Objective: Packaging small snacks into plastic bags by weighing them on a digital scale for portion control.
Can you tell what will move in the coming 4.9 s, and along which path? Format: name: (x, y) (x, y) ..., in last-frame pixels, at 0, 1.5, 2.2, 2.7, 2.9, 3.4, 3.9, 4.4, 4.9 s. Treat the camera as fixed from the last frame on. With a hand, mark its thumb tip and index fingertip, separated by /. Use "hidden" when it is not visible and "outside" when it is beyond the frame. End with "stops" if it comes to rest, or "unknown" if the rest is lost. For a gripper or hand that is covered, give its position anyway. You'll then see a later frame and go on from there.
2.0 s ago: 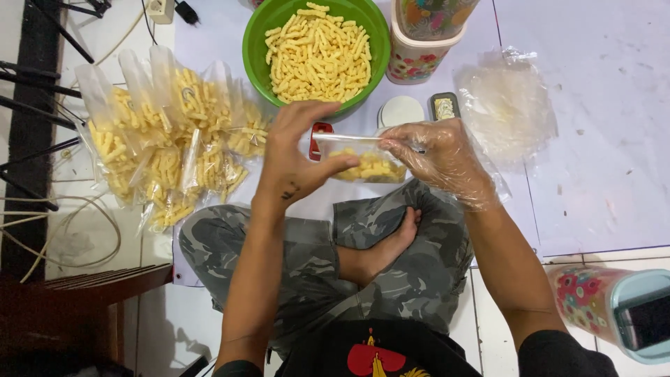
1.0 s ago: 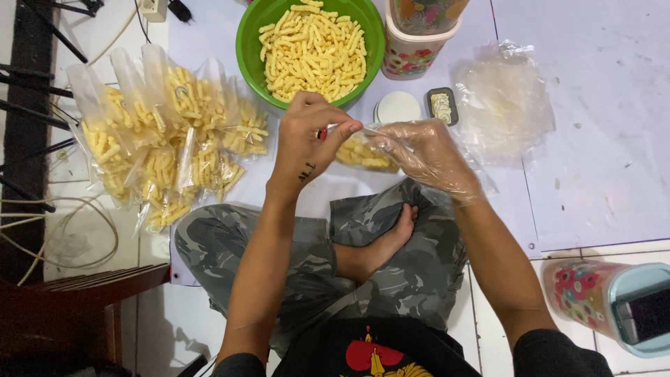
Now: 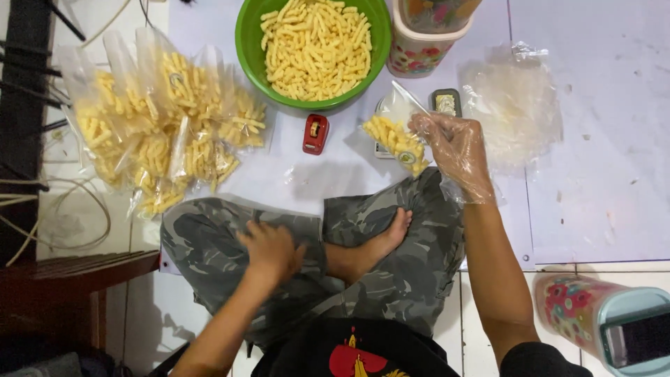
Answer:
clear plastic bag of yellow snacks: (398, 131) (365, 190) (357, 198) (360, 196) (359, 195) (374, 180) (384, 162) (380, 174) (375, 177)
left hand: (303, 248)/(276, 233) (309, 141)/(314, 141) (314, 150)/(314, 155) (311, 152)/(313, 158) (309, 152)/(312, 158) (312, 154)/(314, 161) (313, 145)/(317, 143) (373, 156)/(367, 137) (369, 159)/(357, 154)
right hand: (422, 121)/(415, 123) (380, 185)/(374, 184) (373, 193)/(367, 191) (375, 191)/(369, 191) (377, 189)/(371, 189) (394, 174)/(386, 170) (408, 156)/(393, 149) (389, 170)/(372, 161) (381, 171)/(365, 165)

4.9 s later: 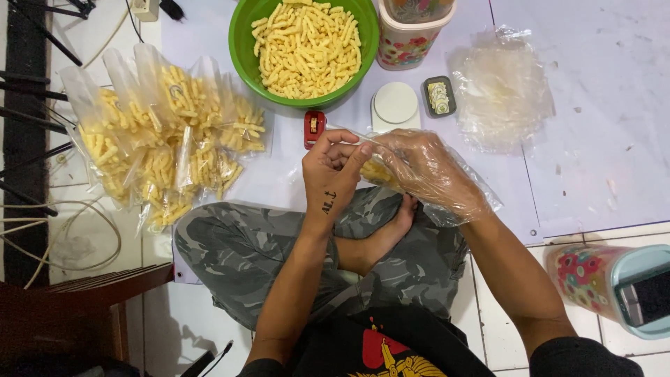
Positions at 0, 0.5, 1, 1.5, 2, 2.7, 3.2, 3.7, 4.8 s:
clear plastic bag of yellow snacks: (377, 162) (376, 168) (370, 175) (360, 178) (191, 115) (173, 86) (167, 88) (182, 88) (182, 88)
left hand: (369, 145)/(357, 142) (369, 146)/(356, 137) (363, 155)/(367, 149) (354, 170)/(351, 169) (167, 125)/(173, 127) (171, 95)/(166, 98) (165, 80)/(148, 89) (299, 171)/(300, 168) (293, 161)/(295, 162)
right hand: (382, 154)/(366, 150) (377, 165)/(371, 164) (381, 167)/(369, 168) (376, 176)/(369, 170) (369, 161)/(367, 144) (362, 165)/(361, 150) (405, 164)/(403, 148) (517, 115)/(541, 97) (499, 109)/(507, 91)

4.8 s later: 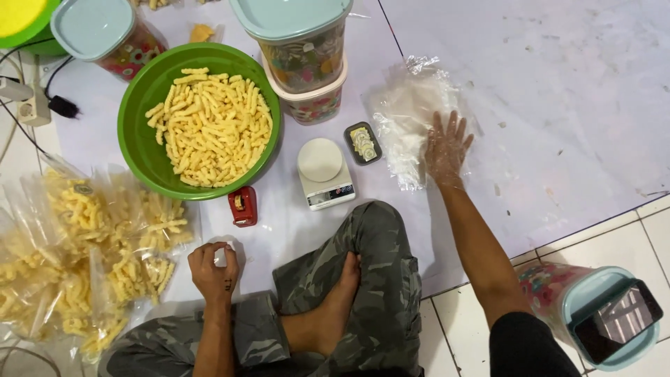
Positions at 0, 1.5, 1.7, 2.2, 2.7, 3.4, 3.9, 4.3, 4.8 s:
clear plastic snack bag: (417, 131) (282, 248) (282, 248) (302, 259) (322, 242) (275, 261) (232, 261) (238, 259) (261, 223)
empty clear plastic bag: (417, 131) (283, 251) (283, 253) (306, 264) (332, 247) (387, 172) (432, 131) (426, 125) (418, 126)
left hand: (224, 245)/(226, 246) (257, 245)/(266, 232) (247, 244)/(256, 211) (254, 242)/(252, 236) (304, 233)/(271, 182) (184, 233)/(179, 236) (168, 249)/(167, 238) (182, 240)/(181, 231) (205, 230)/(211, 225)
right hand: (430, 135)/(435, 115) (321, 201)/(292, 201) (306, 209)/(298, 213) (347, 196)/(337, 201) (353, 204)/(350, 208) (446, 146)/(431, 149) (468, 88)/(463, 80) (457, 82)/(452, 77) (394, 109)/(398, 92)

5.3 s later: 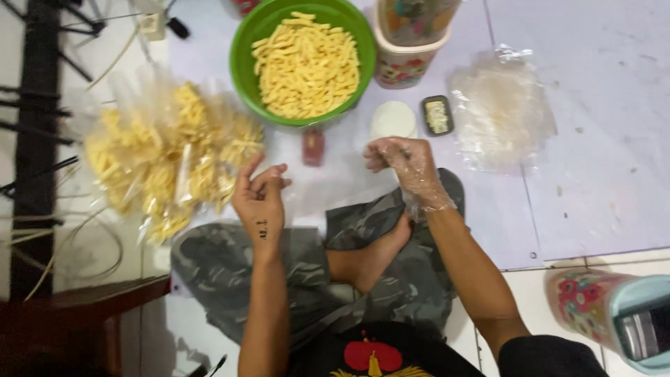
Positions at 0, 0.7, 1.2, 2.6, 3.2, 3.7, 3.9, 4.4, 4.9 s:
clear plastic snack bag: (330, 173) (362, 212) (351, 206) (335, 217) (330, 209) (324, 199) (300, 165) (296, 177) (292, 180)
left hand: (275, 173)/(260, 156) (344, 201)/(338, 150) (324, 177)/(333, 181) (320, 178)/(323, 202) (319, 182)/(320, 192) (317, 179)/(273, 140) (315, 176)/(262, 158) (297, 192)/(296, 169) (276, 194)/(266, 169)
right hand: (383, 144)/(373, 146) (362, 195)/(371, 201) (382, 165)/(387, 202) (343, 197)/(373, 206) (357, 196)/(346, 205) (334, 220)/(324, 191) (316, 204)/(319, 165) (308, 193)/(304, 184) (296, 194)/(280, 189)

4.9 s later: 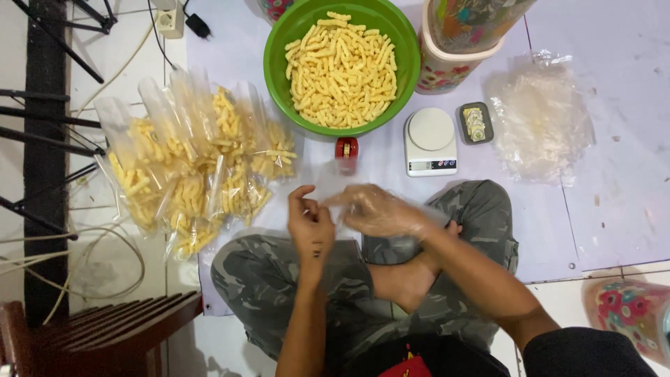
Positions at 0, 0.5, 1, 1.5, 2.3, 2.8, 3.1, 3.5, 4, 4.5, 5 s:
clear plastic snack bag: (340, 199) (297, 167) (302, 23) (352, 62) (351, 61) (344, 51) (342, 50) (346, 53) (366, 78) (391, 135) (376, 176)
handful of yellow snack sticks: hidden hidden (350, 84) (371, 71) (368, 71) (371, 54) (366, 47) (360, 57) hidden hidden hidden
left hand: (318, 212)/(309, 186) (260, 187)/(254, 179) (322, 56)/(335, 21) (335, 76)/(333, 53) (343, 66)/(340, 49) (351, 73)/(346, 51) (348, 64)/(342, 43) (334, 61)/(337, 51) (378, 87)/(366, 46) (395, 100)/(354, 54) (324, 154)/(367, 135)
right hand: (349, 216)/(330, 210) (335, 110)/(345, 59) (344, 104)/(350, 85) (365, 73)/(379, 67) (359, 63)/(365, 69) (369, 40)/(367, 41) (356, 56)/(355, 38) (358, 57)/(357, 47) (389, 53)/(384, 49) (396, 92)/(396, 84) (376, 118)/(363, 114)

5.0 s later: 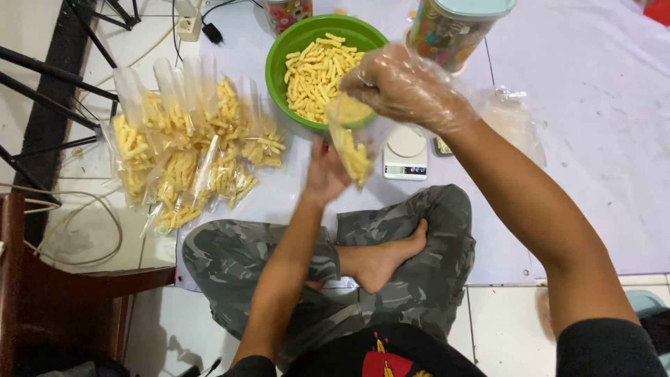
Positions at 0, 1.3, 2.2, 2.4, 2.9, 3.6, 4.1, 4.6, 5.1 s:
clear plastic snack bag: (353, 141) (303, 142) (307, 136) (308, 136) (303, 138) (327, 138) (373, 132) (427, 137) (465, 99)
small handful of yellow snack sticks: hidden hidden (349, 63) (350, 51) (307, 89) hidden hidden hidden hidden
left hand: (312, 139)/(352, 129) (277, 148)/(289, 143) (283, 144)/(294, 141) (284, 145)/(294, 142) (277, 148)/(295, 146) (315, 160)/(324, 145) (347, 153)/(362, 145) (358, 157)/(379, 155) (326, 182)/(340, 177)
right hand: (355, 89)/(345, 86) (344, 124)/(345, 95) (349, 69)/(348, 62) (348, 58)/(350, 51) (310, 93)/(302, 89) (360, 110)/(357, 68) (398, 112)/(390, 105) (453, 117)/(443, 113) (481, 85)/(482, 79)

